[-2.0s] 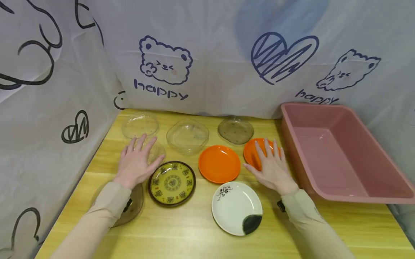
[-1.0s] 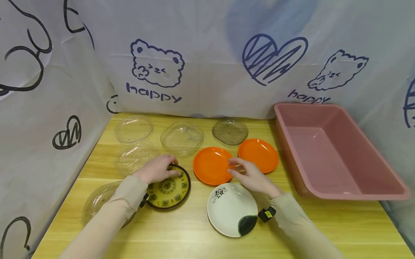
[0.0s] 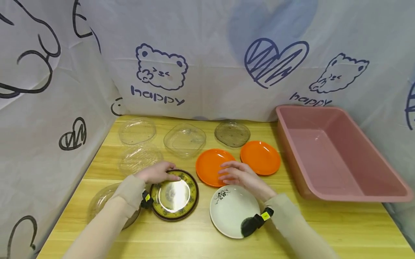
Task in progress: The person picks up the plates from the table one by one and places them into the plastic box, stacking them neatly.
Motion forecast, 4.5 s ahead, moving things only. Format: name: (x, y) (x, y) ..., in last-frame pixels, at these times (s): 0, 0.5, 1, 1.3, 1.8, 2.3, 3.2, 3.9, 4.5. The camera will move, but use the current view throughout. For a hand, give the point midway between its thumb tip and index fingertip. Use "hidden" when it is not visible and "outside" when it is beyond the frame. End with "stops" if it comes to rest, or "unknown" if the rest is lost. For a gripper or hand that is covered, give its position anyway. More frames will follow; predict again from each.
yellow patterned plate with dark rim: (174, 194) (178, 190) (192, 178) (203, 170) (214, 164) (220, 164) (222, 170) (240, 165) (264, 152)
left hand: (179, 175) (179, 170) (187, 156) (192, 152) (200, 152) (206, 155) (207, 159) (223, 155) (234, 150)
right hand: (221, 166) (221, 166) (224, 163) (226, 158) (227, 157) (228, 158) (230, 164) (248, 159) (273, 150)

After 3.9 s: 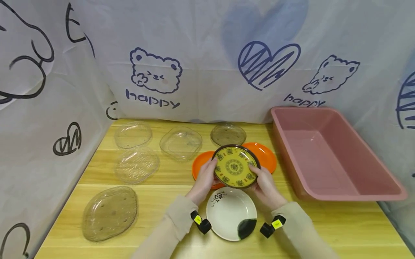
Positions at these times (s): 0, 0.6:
yellow patterned plate with dark rim: (235, 166) (259, 153)
left hand: (219, 157) (229, 151)
right hand: (244, 161) (268, 151)

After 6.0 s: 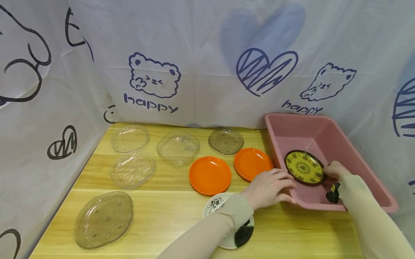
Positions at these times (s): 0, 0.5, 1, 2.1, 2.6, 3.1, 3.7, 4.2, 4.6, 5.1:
white plate with dark green patch: (228, 220) (228, 220) (228, 220) (228, 220) (228, 220) (228, 220) (225, 221) (218, 217) (210, 213) (205, 209)
left hand: (290, 190) (290, 190) (276, 178) (222, 185) (210, 199) (212, 205) (207, 204) (203, 200) (198, 195) (195, 188)

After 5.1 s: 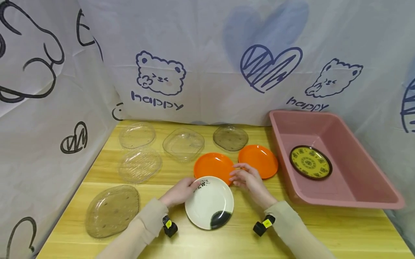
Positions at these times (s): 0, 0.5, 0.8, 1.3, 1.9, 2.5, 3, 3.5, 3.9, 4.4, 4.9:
white plate with dark green patch: (209, 203) (208, 195) (210, 185) (215, 173) (221, 167) (223, 165) (227, 165) (227, 165) (228, 166) (233, 166) (240, 161)
left hand: (200, 183) (198, 174) (199, 166) (200, 157) (204, 152) (205, 151) (208, 152) (209, 152) (210, 154) (209, 152) (214, 150)
right hand: (232, 168) (233, 166) (235, 165) (235, 161) (237, 158) (236, 159) (237, 159) (238, 160) (239, 161) (243, 161) (250, 157)

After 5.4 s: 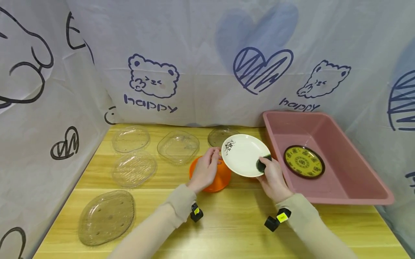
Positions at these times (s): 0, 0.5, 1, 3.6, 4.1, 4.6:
white plate with dark green patch: (246, 155) (261, 147) (281, 139) hidden hidden (308, 157)
left hand: (218, 149) (232, 148) (252, 150) (290, 186) stops
right hand: (256, 153) (270, 145) (289, 137) unknown

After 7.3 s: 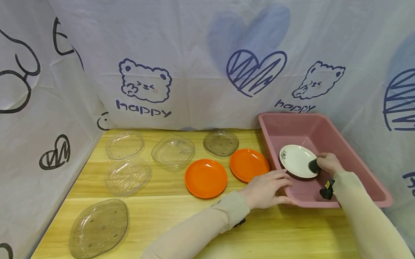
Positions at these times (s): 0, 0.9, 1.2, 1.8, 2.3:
left hand: (287, 189) (242, 158) (222, 153) (202, 155) (203, 158)

